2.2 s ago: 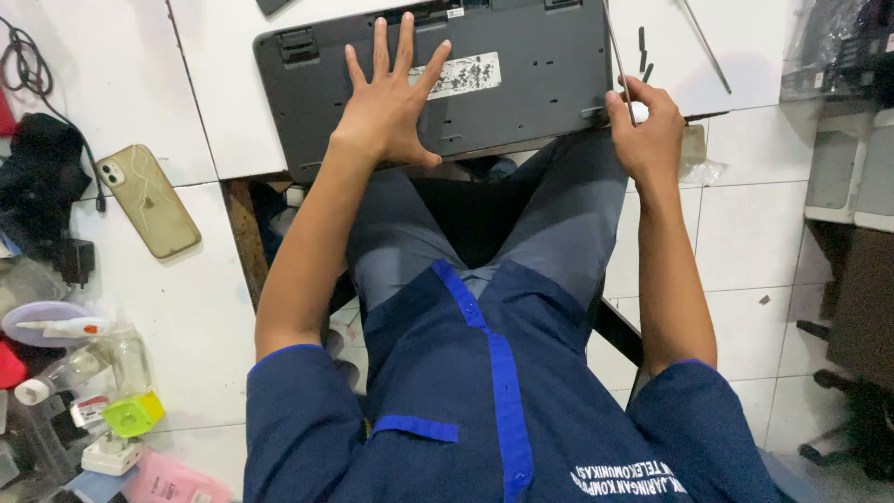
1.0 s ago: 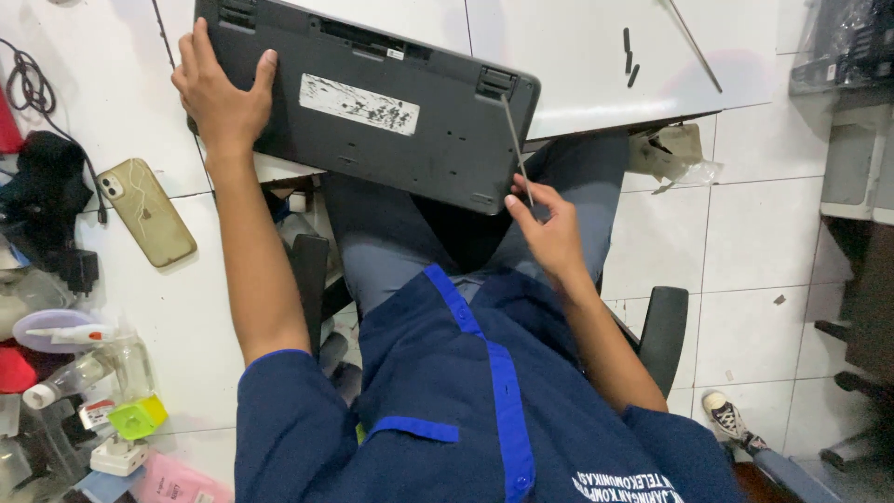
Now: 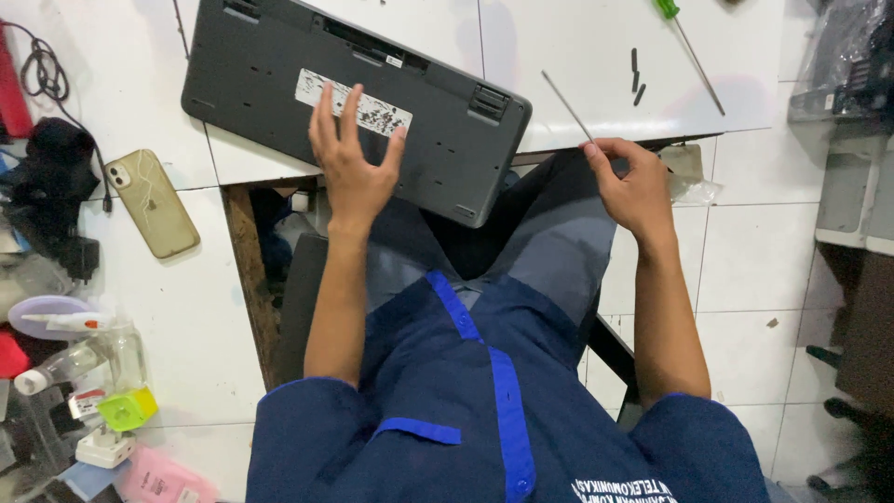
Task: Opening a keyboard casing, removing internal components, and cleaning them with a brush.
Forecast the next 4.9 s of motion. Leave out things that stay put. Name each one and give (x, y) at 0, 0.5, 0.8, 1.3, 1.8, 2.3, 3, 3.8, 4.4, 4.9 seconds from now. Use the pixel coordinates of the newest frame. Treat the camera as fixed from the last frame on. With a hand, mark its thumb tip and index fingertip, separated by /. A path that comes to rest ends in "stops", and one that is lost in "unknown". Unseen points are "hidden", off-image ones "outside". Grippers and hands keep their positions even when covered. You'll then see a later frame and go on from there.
black keyboard bottom casing: (356, 106) (360, 106) (369, 107) (404, 100) (405, 101) (403, 102) (402, 102) (403, 102) (403, 107) (405, 99)
long screwdriver with dark green handle: (584, 131) (541, 103) (553, 104) (593, 58) (596, 61) (598, 66) (592, 64) (590, 60) (598, 67) (603, 70)
left hand: (399, 128)/(358, 86) outside outside (266, 15)/(234, 16) (258, 24)/(232, 9) (250, 22)/(232, 11) (262, 34)/(233, 17) (259, 34)/(232, 14) (246, 100)/(234, 82) (236, 89)/(225, 74)
right hand: (587, 148)/(581, 148) (520, 121)/(529, 104) (525, 119)/(538, 101) (560, 83)/(576, 58) (562, 83)/(580, 58) (566, 82)/(584, 57) (554, 87)/(581, 62) (553, 86)/(576, 66) (561, 88)/(583, 71) (564, 71)/(582, 61)

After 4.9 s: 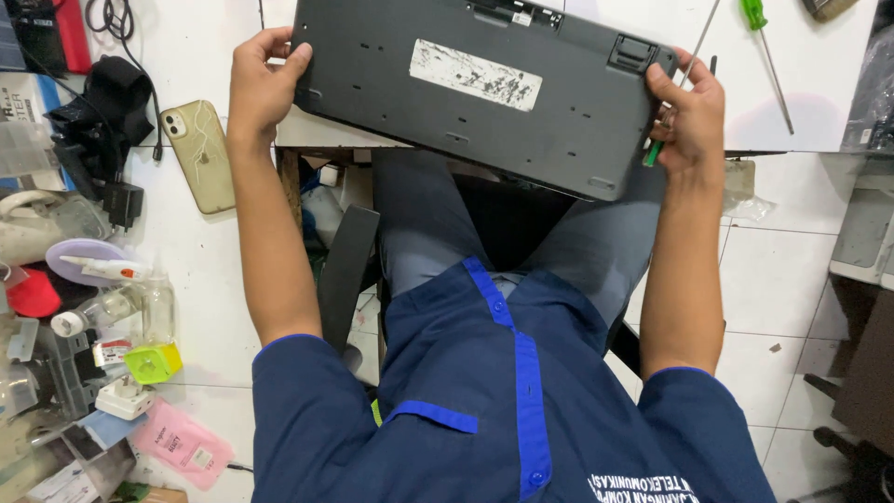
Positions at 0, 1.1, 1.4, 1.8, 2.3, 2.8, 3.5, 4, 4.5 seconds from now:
black keyboard bottom casing: (478, 77) (476, 69) (465, 87) (483, 165) (506, 192) (507, 171) (456, 37) (454, 42) (391, 33)
long screwdriver with dark green handle: (689, 70) (691, 53) (705, 68) (793, 135) (756, 138) (759, 108) (704, 112) (657, 104) (653, 102)
left hand: (306, 46)/(294, 29) (305, 52)/(305, 45) (298, 63)/(280, 48) (316, 155)/(297, 142) (346, 184)/(349, 158) (338, 147)/(346, 128) (267, 67)/(247, 55) (264, 64)/(247, 66) (219, 66)/(248, 53)
right hand: (648, 66)/(665, 58) (655, 40)/(673, 33) (657, 80)/(689, 56) (684, 190)/(712, 174) (688, 180)/(692, 163) (708, 141)/(703, 126) (665, 123)/(661, 109) (623, 119)/(618, 106) (619, 118)/(612, 109)

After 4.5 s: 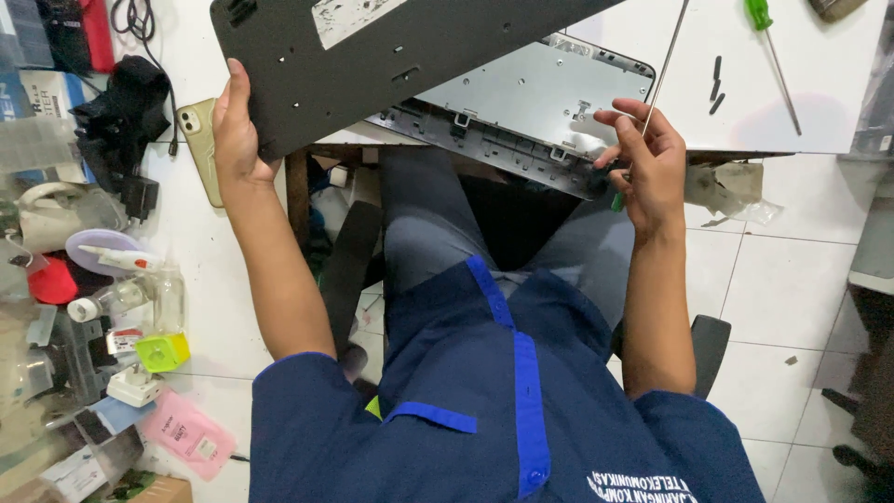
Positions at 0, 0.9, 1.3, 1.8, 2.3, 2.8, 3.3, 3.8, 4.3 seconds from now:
black keyboard bottom casing: (398, 35) (579, 33) (559, 52) (405, 143) (411, 136) (376, 141) (338, 127) (385, 133) (444, 114)
long screwdriver with dark green handle: (654, 101) (851, 110) (709, 195) (350, 363) (366, 289) (674, 18) (656, 23) stops
small green circuit board with wires: hidden hidden hidden (580, 53) (580, 53) (580, 53) (580, 53) (577, 48) (591, 91)
left hand: (233, 64)/(261, 54) (315, 3)/outside (346, 39)/outside (213, 171)/(314, 122) (250, 191)/(269, 132) (185, 184)/(198, 139) (149, 181)/(166, 139) (199, 179)/(217, 129) (275, 114)/(296, 87)
right hand: (620, 117)/(614, 109) outside/(890, 106) (642, 58)/(673, 127) (367, 260)/(316, 251) (358, 272)/(346, 234) (678, 36)/(675, 7) (653, 12)/(660, 10) (572, 59)/(574, 32) (585, 106)/(586, 80)

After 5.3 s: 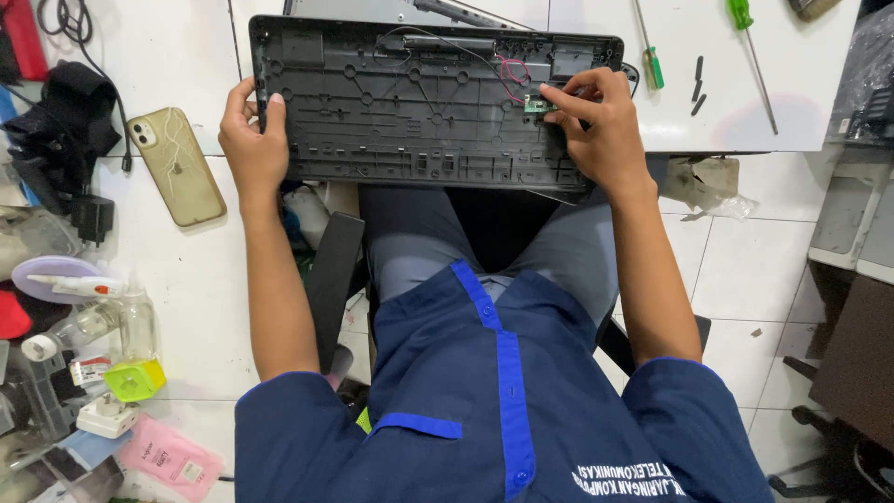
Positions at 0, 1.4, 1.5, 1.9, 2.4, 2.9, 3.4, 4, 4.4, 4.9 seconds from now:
small green circuit board with wires: (548, 103) (595, 135) (605, 120) (572, 71) (566, 69) (568, 67) stops
left hand: (274, 97)/(263, 80) (445, 117)/(452, 82) (446, 123)/(456, 91) (413, 67)/(421, 37) (531, 84)/(545, 62) (545, 71)/(541, 60) (547, 64)/(545, 52) (546, 66)/(545, 56) (546, 70)/(548, 53) (395, 63)/(398, 35)
right hand: (560, 107)/(539, 91) (597, 143)/(591, 118) (607, 128)/(604, 103) (581, 79)/(572, 56) (577, 68)/(576, 54) (593, 72)/(582, 57) (598, 62)/(583, 50) (594, 67)/(582, 50) (596, 66)/(588, 44) (590, 66)/(580, 48)

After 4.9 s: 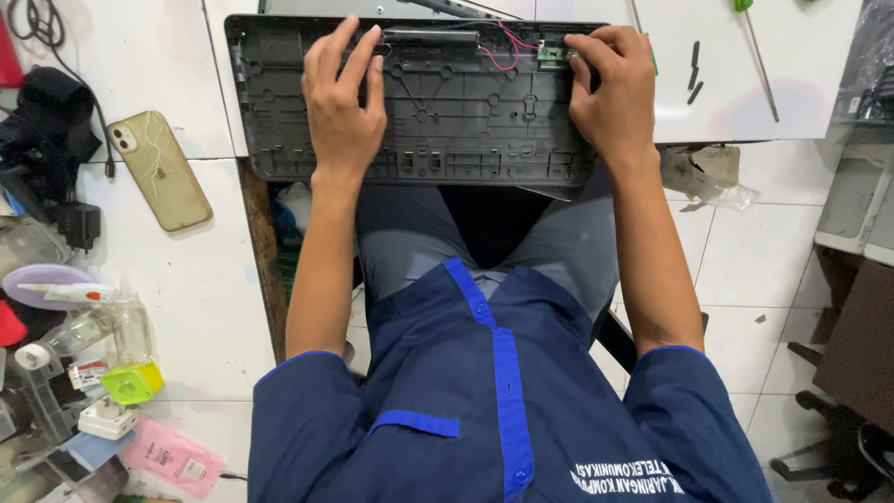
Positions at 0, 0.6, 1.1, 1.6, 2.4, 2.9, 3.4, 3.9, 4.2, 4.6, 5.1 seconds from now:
small green circuit board with wires: (559, 54) (564, 58) (567, 70) (559, 63) (552, 52) (553, 50) (565, 50) (573, 67) stops
left hand: (376, 60)/(377, 31) (357, 48)/(362, 29) (362, 27)/(366, 20) (350, 31)/(360, 26) (377, 58)/(371, 28) (416, 62)/(395, 27) (392, 53)/(382, 17) (362, 40)/(360, 28) (359, 41)/(356, 33) (348, 40)/(355, 35) (367, 57)/(356, 37)
right hand: (580, 58)/(568, 39) (582, 60)/(560, 40) (587, 80)/(555, 50) (584, 71)/(550, 44) (575, 65)/(536, 36) (545, 53)/(539, 40) (550, 59)/(533, 39) (483, 22)/(470, 21) (490, 25)/(461, 22) (492, 28)/(458, 28) (482, 28)/(447, 23)

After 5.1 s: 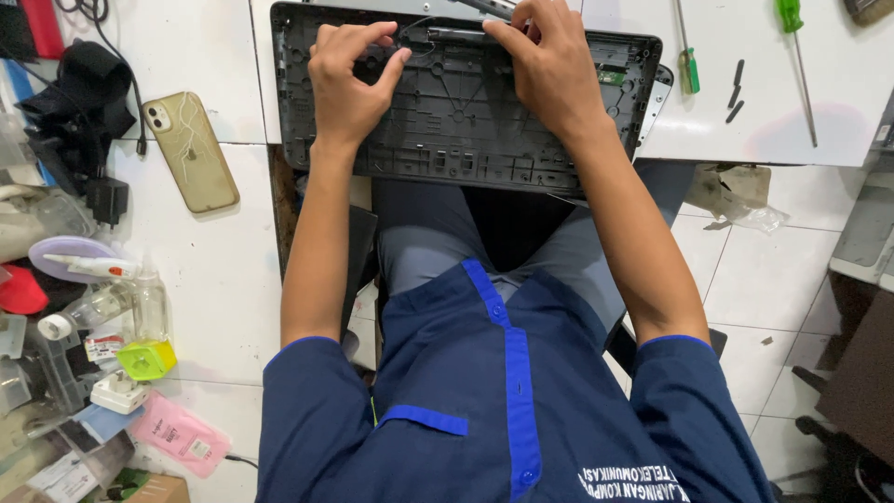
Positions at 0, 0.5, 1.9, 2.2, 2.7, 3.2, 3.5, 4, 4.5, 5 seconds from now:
left hand: (405, 51)/(396, 30) (404, 47)/(399, 36) (409, 54)/(401, 43) (407, 55)/(399, 40) (409, 55)/(401, 38) (411, 53)/(403, 36) (403, 51)/(403, 34) (405, 58)/(403, 27) (410, 49)/(404, 55) (411, 48)/(406, 48)
right hand: (524, 29)/(490, 22) (519, 39)/(491, 26) (416, 35)/(406, 23) (416, 36)/(407, 24) (415, 37)/(410, 27) (415, 40)/(409, 26) (446, 40)/(437, 20) (485, 39)/(477, 22) (477, 37)/(466, 27) (437, 36)/(417, 20)

